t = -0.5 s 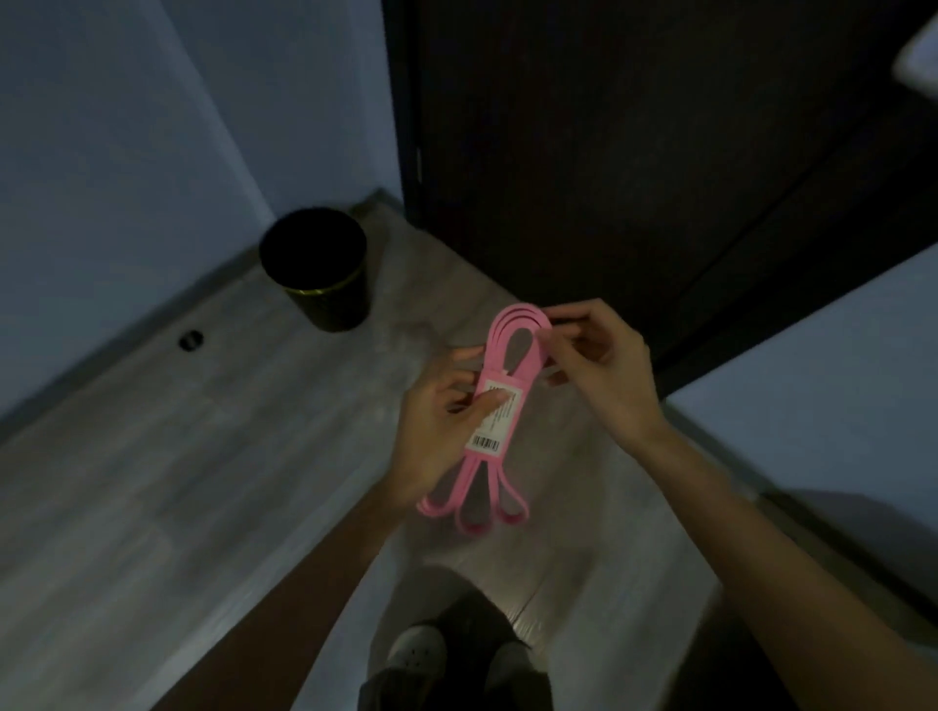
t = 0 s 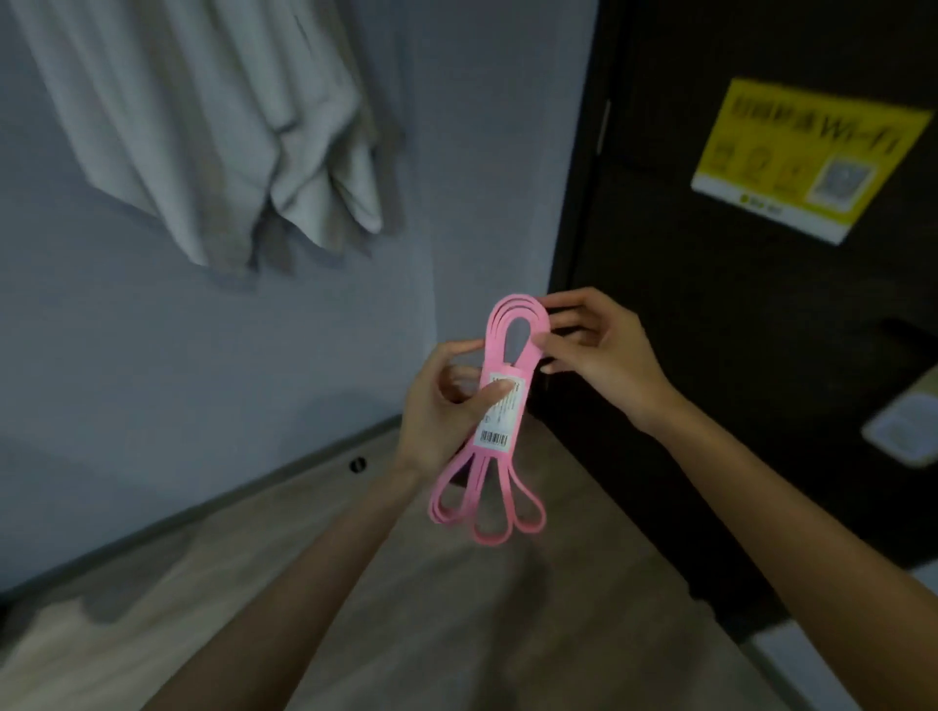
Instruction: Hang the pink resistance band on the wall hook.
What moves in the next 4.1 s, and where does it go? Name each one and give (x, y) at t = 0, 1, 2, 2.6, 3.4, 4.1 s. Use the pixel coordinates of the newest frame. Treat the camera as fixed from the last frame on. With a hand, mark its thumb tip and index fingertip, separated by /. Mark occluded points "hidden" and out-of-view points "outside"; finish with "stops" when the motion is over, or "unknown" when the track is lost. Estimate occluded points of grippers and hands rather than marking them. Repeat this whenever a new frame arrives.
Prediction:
pink folded resistance band with label: (500, 413) outside hidden hidden hidden hidden
left hand: (508, 390)/(490, 352) outside unknown
right hand: (533, 338)/(538, 306) outside unknown

